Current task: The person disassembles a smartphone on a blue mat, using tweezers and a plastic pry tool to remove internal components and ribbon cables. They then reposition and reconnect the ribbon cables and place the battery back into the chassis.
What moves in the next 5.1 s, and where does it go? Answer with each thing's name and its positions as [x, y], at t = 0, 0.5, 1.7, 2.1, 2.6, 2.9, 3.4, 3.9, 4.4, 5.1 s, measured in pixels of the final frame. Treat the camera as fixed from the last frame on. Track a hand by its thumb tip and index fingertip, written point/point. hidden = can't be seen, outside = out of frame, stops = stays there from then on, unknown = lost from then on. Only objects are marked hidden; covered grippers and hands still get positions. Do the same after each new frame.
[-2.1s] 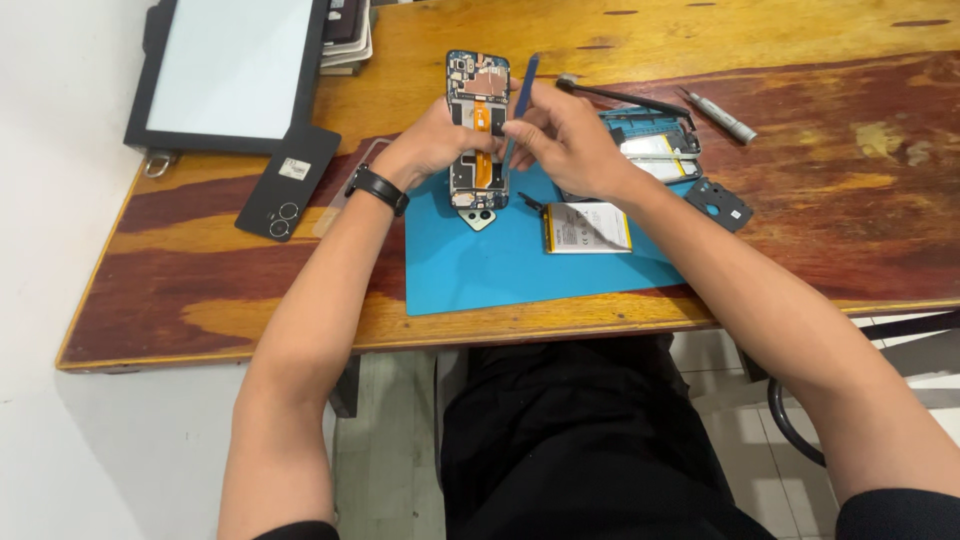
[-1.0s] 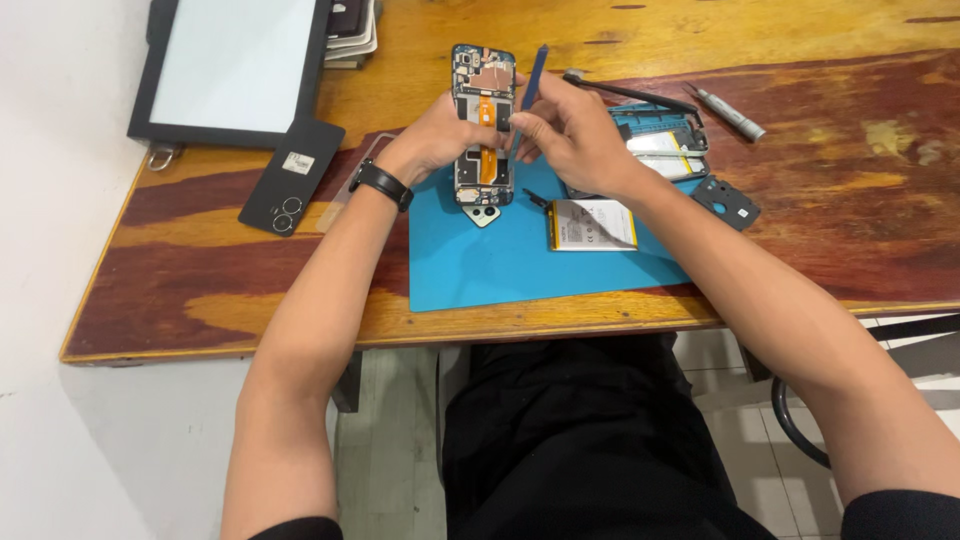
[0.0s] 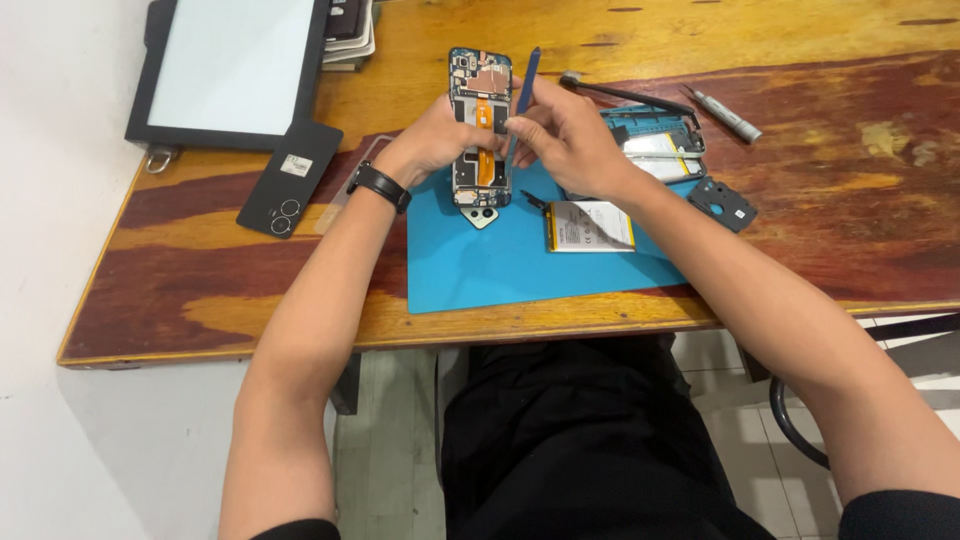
left hand: [498, 144]/[512, 101] [500, 145]/[519, 95] [501, 145]/[516, 91] [499, 144]/[514, 93] [501, 143]/[515, 101] [499, 141]/[508, 115] [497, 144]/[502, 127] [498, 143]/[502, 123] [496, 143]/[508, 95] [498, 143]/[502, 123]
right hand: [512, 122]/[503, 100] [511, 124]/[506, 111] [517, 114]/[514, 105] [523, 105]/[517, 95] [514, 117]/[510, 102] [515, 120]/[519, 115] [513, 126]/[527, 122] [512, 123]/[521, 119] [515, 123]/[524, 119] [518, 129]/[523, 124]

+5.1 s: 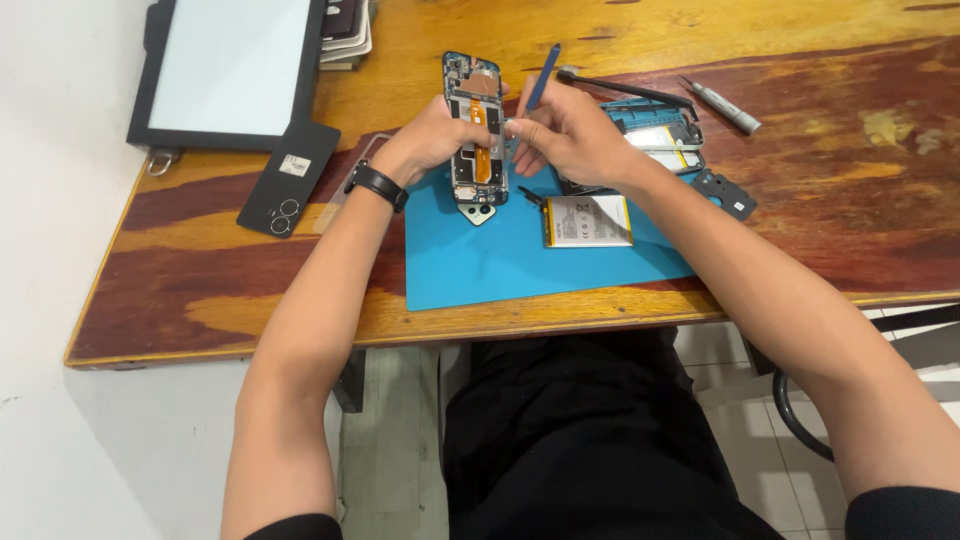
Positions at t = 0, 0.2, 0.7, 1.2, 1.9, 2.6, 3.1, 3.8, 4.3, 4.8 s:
open phone chassis with orange ribbon cable: [475, 127] [475, 129] [474, 127] [475, 128] [475, 127] [461, 101] [431, 74] [453, 97] stops
blue-handled tweezers: [535, 99] [535, 98] [534, 94] [530, 96] [526, 103] [550, 65] [511, 124] [521, 141] [521, 151] [529, 115]
left hand: [494, 140]/[499, 120] [491, 141]/[502, 94] [491, 142]/[504, 90] [493, 142]/[506, 95] [494, 141]/[506, 93] [475, 69]/[478, 74] [460, 74]/[436, 21] [479, 108]/[474, 53] stops
right hand: [513, 125]/[518, 120] [515, 127]/[517, 123] [510, 120]/[510, 112] [508, 125]/[512, 118] [506, 129]/[509, 122] [540, 77]/[537, 82] [515, 127]/[517, 139] [521, 153]/[514, 138] [521, 156]/[541, 160] [533, 76]/[520, 95]

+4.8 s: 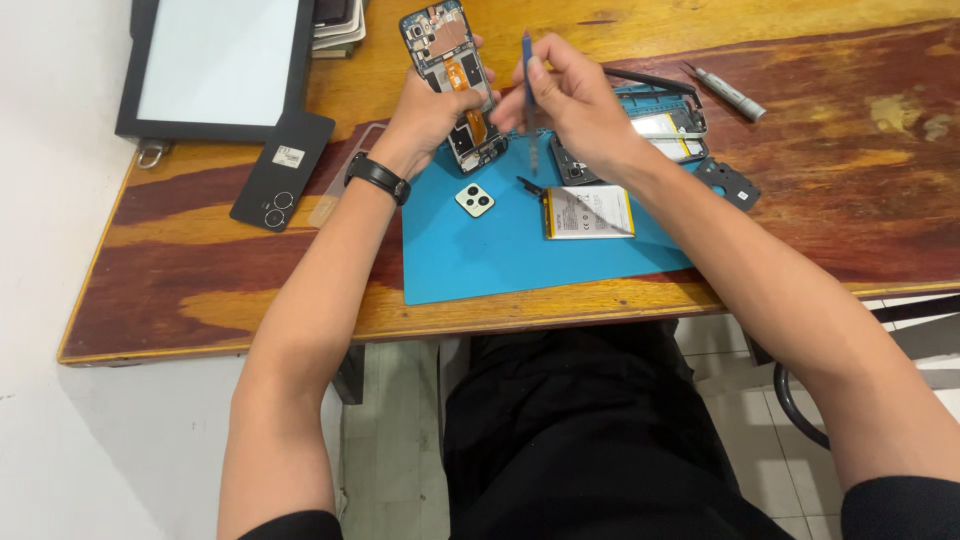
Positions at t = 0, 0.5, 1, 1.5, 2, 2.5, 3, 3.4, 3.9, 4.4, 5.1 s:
blue-handled tweezers: [531, 102] [513, 116] [509, 106] [521, 95] [517, 130] [513, 129] hidden hidden hidden hidden hidden
silver battery with yellow edges: [588, 212] [588, 212] [588, 212] [588, 212] [588, 212] [588, 212] [588, 212] [588, 212] [588, 212] [588, 212] [624, 201]
left hand: [482, 96]/[476, 42] [482, 97]/[479, 44] [482, 101]/[480, 45] [483, 100]/[478, 45] [474, 97]/[467, 50] [471, 96]/[465, 56] [472, 96]/[466, 64] [471, 95]/[466, 64] [469, 98]/[463, 65] [472, 96]/[465, 60] [474, 98]/[469, 52]
right hand: [535, 61]/[522, 81] [506, 104]/[505, 107] [504, 114]/[511, 113] [530, 96]/[523, 95] [534, 135]/[521, 131] [540, 164]/[533, 146] [535, 164]/[530, 146] [529, 154]/[529, 142] [534, 163]/[528, 147] [528, 151]/[527, 135] [547, 196]/[528, 118]

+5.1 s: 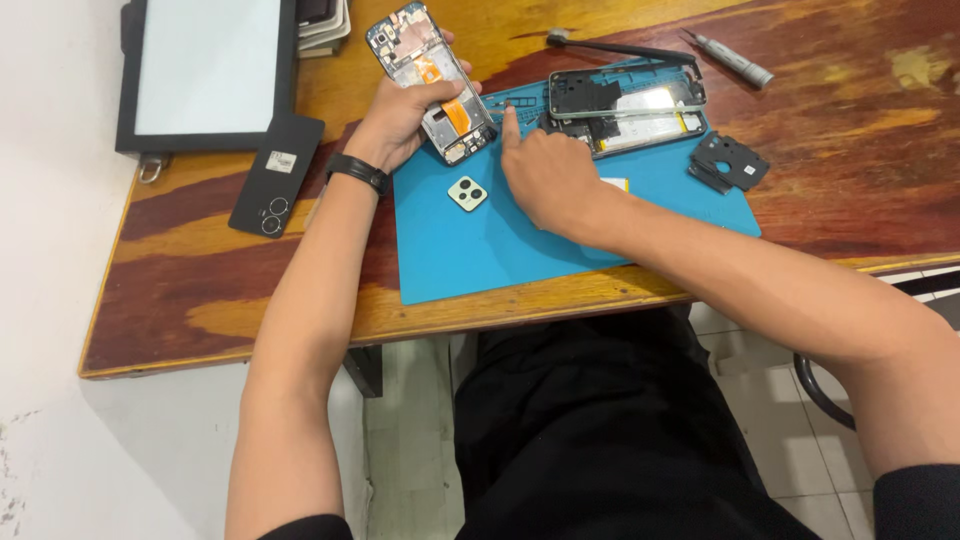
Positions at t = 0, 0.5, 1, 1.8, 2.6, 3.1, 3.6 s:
silver battery with yellow edges: [612, 189] [608, 189] [608, 182] [604, 182] [560, 200] stops
left hand: [458, 88]/[450, 39] [456, 87]/[447, 43] [456, 86]/[448, 47] [454, 88]/[447, 50] [479, 87]/[471, 32] stops
right hand: [541, 184]/[515, 104] [524, 166]/[507, 106] [519, 157]/[514, 117] [509, 146]/[505, 114] [507, 112]/[510, 114] [511, 114]/[511, 123] [514, 111]/[521, 114]

